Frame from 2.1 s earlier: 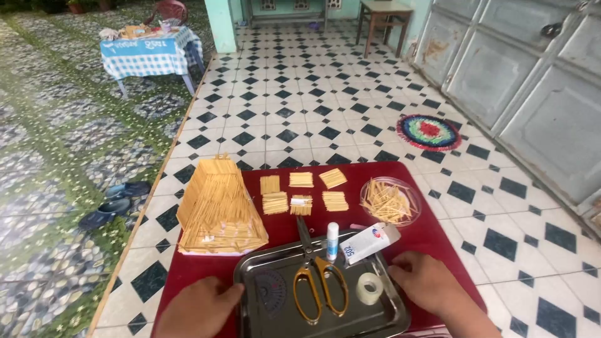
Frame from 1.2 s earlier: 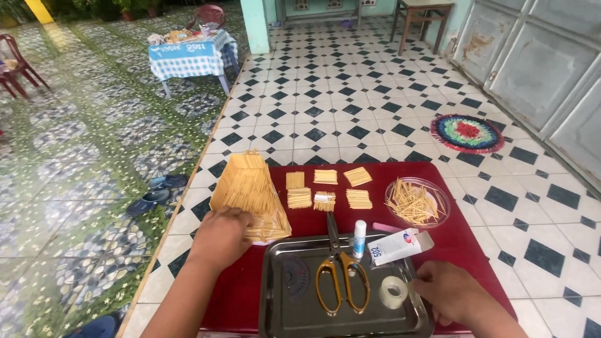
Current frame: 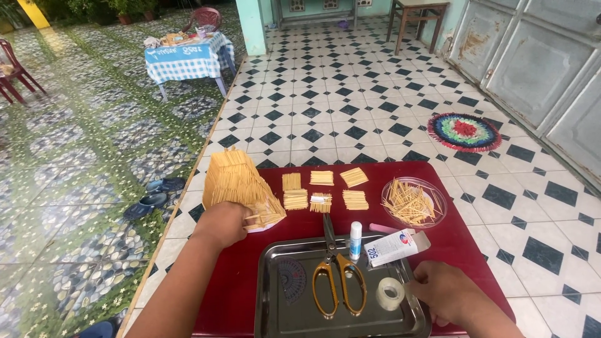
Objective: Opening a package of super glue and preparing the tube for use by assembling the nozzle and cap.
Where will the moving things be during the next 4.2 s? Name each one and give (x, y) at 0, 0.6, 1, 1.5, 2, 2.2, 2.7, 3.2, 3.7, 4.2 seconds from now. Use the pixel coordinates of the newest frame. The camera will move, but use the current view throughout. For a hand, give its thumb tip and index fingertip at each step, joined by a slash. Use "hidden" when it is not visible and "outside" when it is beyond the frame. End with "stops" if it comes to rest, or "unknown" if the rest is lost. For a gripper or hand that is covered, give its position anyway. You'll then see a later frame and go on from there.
left hand: (237, 232)/(241, 231) (227, 230)/(232, 202) (213, 231)/(192, 236) (217, 222)/(208, 233) (210, 230)/(204, 246) (205, 227)/(194, 225) (232, 230)/(185, 220) (253, 238)/(189, 209) (250, 229)/(186, 209) (264, 273)/(265, 271)
right hand: (408, 284)/(412, 293) (404, 285)/(411, 294) (406, 282)/(412, 295) (403, 284)/(412, 295) (405, 284)/(412, 294) (405, 284)/(412, 294) (402, 284)/(411, 296) (404, 285)/(411, 296) (402, 283)/(408, 294) (411, 294)/(419, 303)

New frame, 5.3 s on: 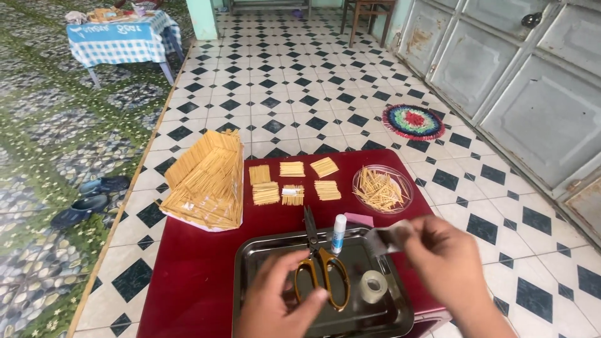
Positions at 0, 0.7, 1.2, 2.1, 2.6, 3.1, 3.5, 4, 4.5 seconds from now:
white 502 glue box: (389, 238) (307, 283) (319, 285) (310, 283) (296, 268) stops
left hand: (324, 293)/(309, 253) (301, 289)/(309, 250) (303, 293)/(318, 258) (321, 307)/(310, 254) (300, 277)/(280, 238) (286, 268)/(279, 240) (279, 262)/(279, 241) (275, 258)/(277, 244) (283, 266)/(277, 242)
right hand: (398, 230)/(397, 244) (320, 301)/(318, 284) (327, 294)/(323, 286) (335, 283)/(328, 280) (327, 276)/(316, 267) (331, 286)/(320, 273) (329, 281)/(315, 274) (339, 277)/(323, 272) (332, 273)/(330, 250)

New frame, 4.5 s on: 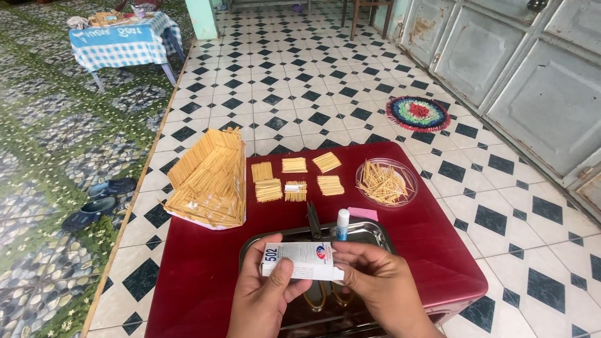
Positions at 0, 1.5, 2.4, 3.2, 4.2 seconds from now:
white 502 glue box: (300, 261) (270, 274) (250, 278) stops
small white super glue bottle: hidden (342, 248) (320, 299) (317, 288) (325, 307)
pointed white glue cap: hidden (320, 256) (306, 272) (305, 278) (307, 279)
left hand: (286, 262)/(280, 239) (299, 270)/(288, 239) (306, 268)/(323, 270) (301, 266)/(307, 237) (311, 278)/(324, 259)
right hand: (335, 269)/(333, 245) (363, 249)/(356, 248) (315, 301)/(314, 311) (309, 298)/(304, 294) (314, 290)/(305, 307)

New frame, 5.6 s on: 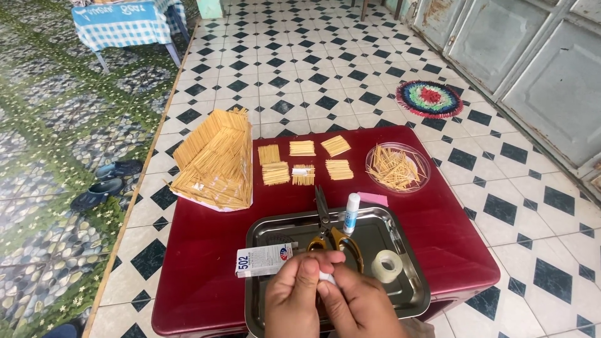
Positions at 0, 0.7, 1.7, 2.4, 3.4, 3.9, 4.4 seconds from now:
small white super glue bottle: (327, 280) (318, 280) (340, 266) (332, 274) (331, 273) (332, 275) (332, 278)
pointed white glue cap: hidden (275, 243) (292, 264) (294, 273) (290, 273) (291, 273) (296, 277)
left hand: (313, 256)/(330, 271) (256, 232)/(279, 231) (319, 257)/(325, 252) (333, 271)/(338, 269) (330, 267)/(327, 271) (337, 273)/(326, 284) (338, 280)/(321, 290)
right hand: (321, 286)/(315, 278) (313, 288)/(301, 286) (334, 279)/(324, 260) (329, 285)/(323, 312) (324, 285)/(313, 282) (325, 289)/(325, 317) (325, 302)/(323, 326)

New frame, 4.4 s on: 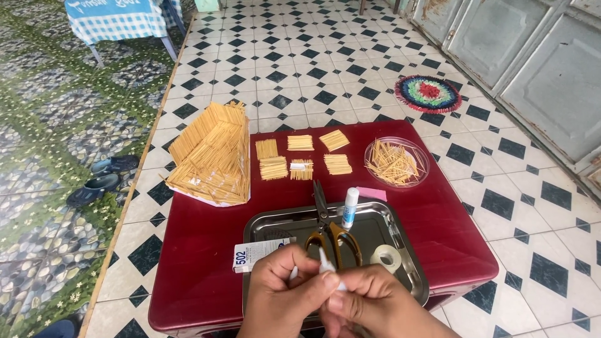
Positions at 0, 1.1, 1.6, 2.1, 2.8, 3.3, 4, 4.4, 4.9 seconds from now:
small white super glue bottle: (331, 274) (341, 257) (364, 247) (371, 258) (374, 242) (395, 227) (403, 224) (403, 232) (394, 231)
pointed white glue cap: (294, 273) (275, 266) hidden hidden hidden hidden hidden hidden hidden
left hand: (337, 276)/(319, 286) (312, 256)/(317, 246) (296, 251)/(307, 233) (289, 243)/(300, 247) (296, 244)/(302, 235) (293, 241)/(299, 235) (290, 240)/(302, 238) (290, 240)/(306, 237) (294, 241)/(312, 240)
right hand: (324, 298)/(321, 322) (336, 267)/(323, 252) (357, 261)/(338, 241) (363, 269)/(346, 269) (367, 264)/(352, 251) (401, 246)/(387, 234) (412, 236)/(402, 233) (414, 241)/(401, 236) (408, 244)/(392, 231)

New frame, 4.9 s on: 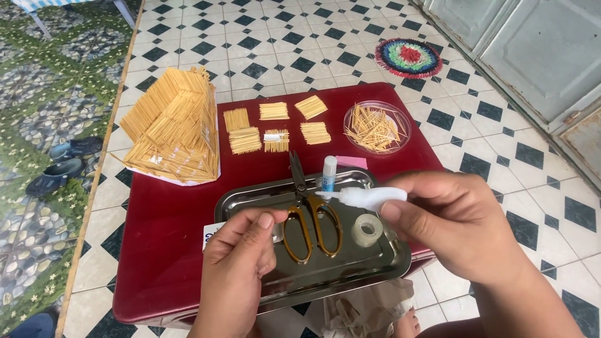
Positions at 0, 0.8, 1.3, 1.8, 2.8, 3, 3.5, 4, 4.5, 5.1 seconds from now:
small white super glue bottle: (372, 198) (373, 193) (375, 194) (375, 195) (311, 225) (314, 223) (313, 225) (309, 225) (307, 229) (306, 230)
pointed white glue cap: hidden hidden hidden hidden (244, 214) (251, 224) (248, 228) (256, 230) (281, 229) (275, 220)
left hand: (265, 217)/(286, 214) (267, 217)/(288, 216) (267, 218)/(289, 215) (269, 218)/(290, 216) (247, 217)/(258, 183) (236, 213)/(246, 178) (232, 216)/(245, 172) (238, 219)/(248, 170) (277, 229)/(276, 180) (277, 224)/(281, 213)
right hand: (387, 212)/(370, 199) (385, 199)/(376, 196) (387, 200)/(382, 199) (384, 198)/(382, 201) (319, 219)/(318, 231) (323, 220)/(320, 222) (323, 221)/(316, 220) (318, 223)/(316, 223) (310, 227)/(310, 228) (306, 233)/(300, 235)

